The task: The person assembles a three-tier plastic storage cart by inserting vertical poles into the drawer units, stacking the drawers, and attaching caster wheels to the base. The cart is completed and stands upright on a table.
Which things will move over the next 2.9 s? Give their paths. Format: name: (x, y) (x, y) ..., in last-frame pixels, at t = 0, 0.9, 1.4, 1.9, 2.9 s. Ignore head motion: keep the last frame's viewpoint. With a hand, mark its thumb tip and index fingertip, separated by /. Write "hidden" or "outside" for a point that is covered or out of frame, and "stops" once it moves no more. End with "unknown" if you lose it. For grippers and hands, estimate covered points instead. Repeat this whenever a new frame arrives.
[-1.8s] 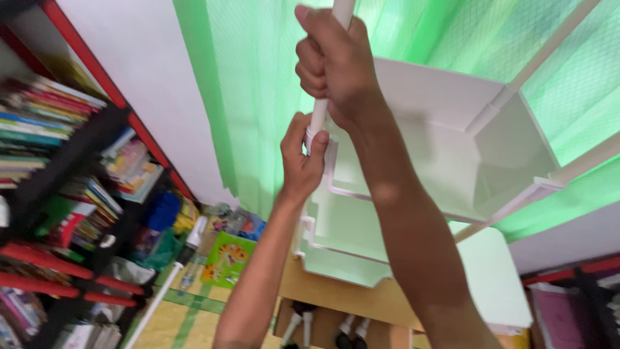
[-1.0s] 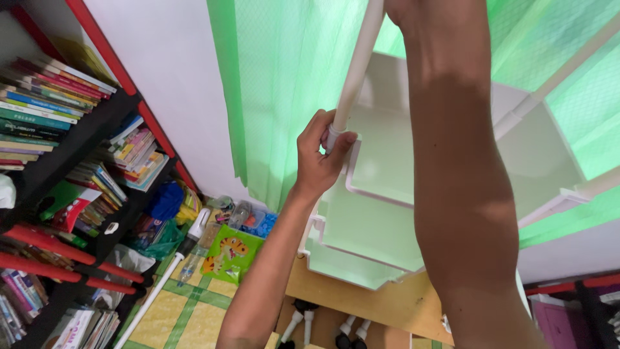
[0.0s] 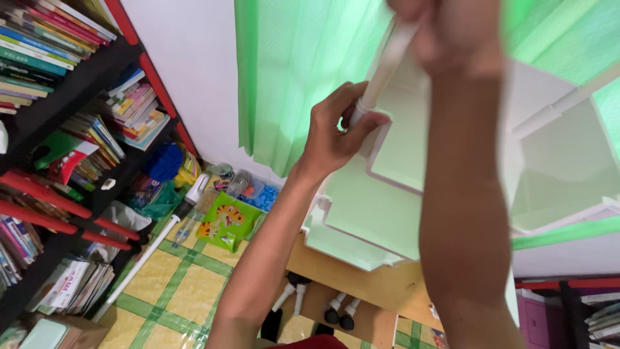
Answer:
white three-tier plastic cart: (397, 189) (447, 198) (461, 226) (467, 234) (453, 226)
white plastic pole: (389, 58) (364, 73) (384, 32) (362, 39) (355, 75)
left hand: (383, 118)/(373, 90) (372, 112)/(370, 83) (421, 23)/(400, 26) (404, 34)/(377, 49) outside/(356, 19)
right hand: outside (368, 3)/(372, 26) outside outside outside

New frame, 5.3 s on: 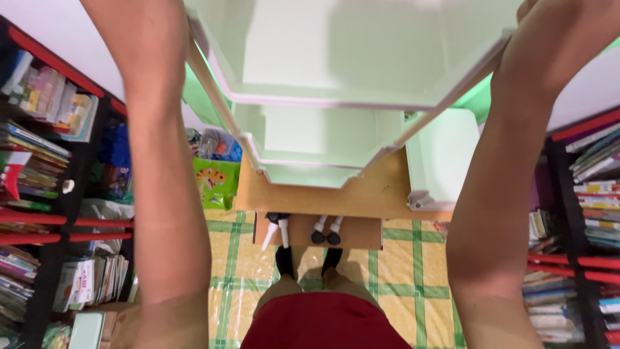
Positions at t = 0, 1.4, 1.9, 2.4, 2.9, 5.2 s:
white three-tier plastic cart: (325, 107) (294, 95) (341, 77) (345, 52) (346, 51) (355, 65)
right hand: outside (515, 37)/(488, 38) outside outside outside outside

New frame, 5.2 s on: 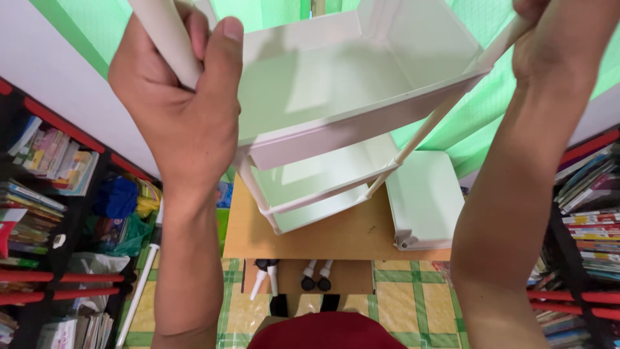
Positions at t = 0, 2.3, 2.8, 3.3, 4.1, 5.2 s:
white three-tier plastic cart: (334, 141) hidden (330, 132) (349, 112) (349, 105) (313, 97)

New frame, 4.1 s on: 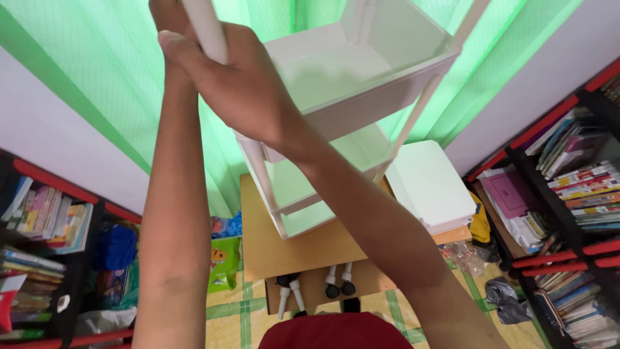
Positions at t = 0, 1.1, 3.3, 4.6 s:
white three-tier plastic cart: (334, 126) (254, 109) (351, 161) (365, 143)
left hand: outside/(192, 4) (212, 17)/(227, 57) (200, 95)/(196, 107) (399, 231)/(385, 216)
right hand: (170, 39)/(192, 71) outside (450, 87)/(453, 100) (468, 209)/(464, 209)

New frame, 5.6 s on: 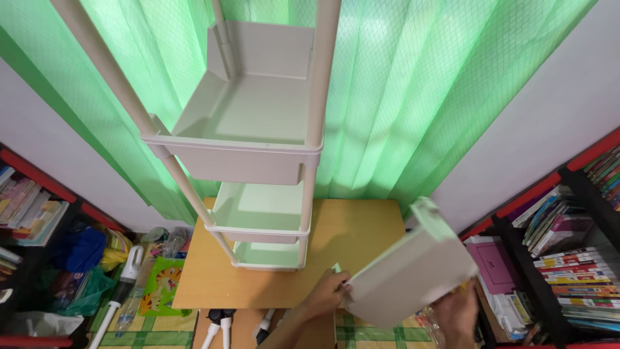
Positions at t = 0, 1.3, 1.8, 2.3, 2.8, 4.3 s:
white plastic tray: (412, 271) outside outside outside outside outside
left hand: (350, 286)/(350, 283) outside outside outside outside outside
right hand: (471, 282)/(450, 271) outside outside outside outside outside

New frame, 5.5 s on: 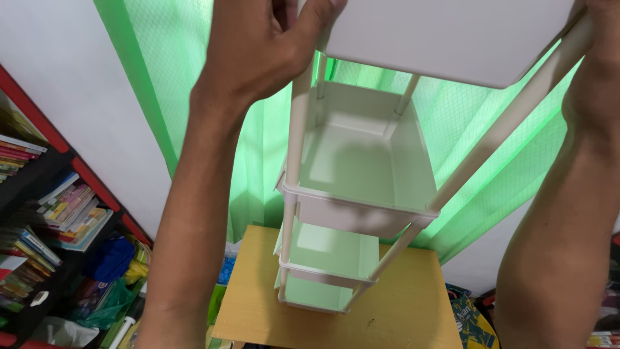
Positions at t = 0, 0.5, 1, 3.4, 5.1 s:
white three-tier plastic cart: (344, 213) (349, 211) (356, 198) (373, 197) hidden
white plastic pole: (323, 70) (328, 72) hidden (463, 63) hidden
white plastic tray: (446, 37) (435, 37) (411, 23) (391, 8) hidden
right hand: (601, 3)/(568, 29) outside/(619, 13) outside (571, 43)/(564, 33) (575, 62)/(555, 72)

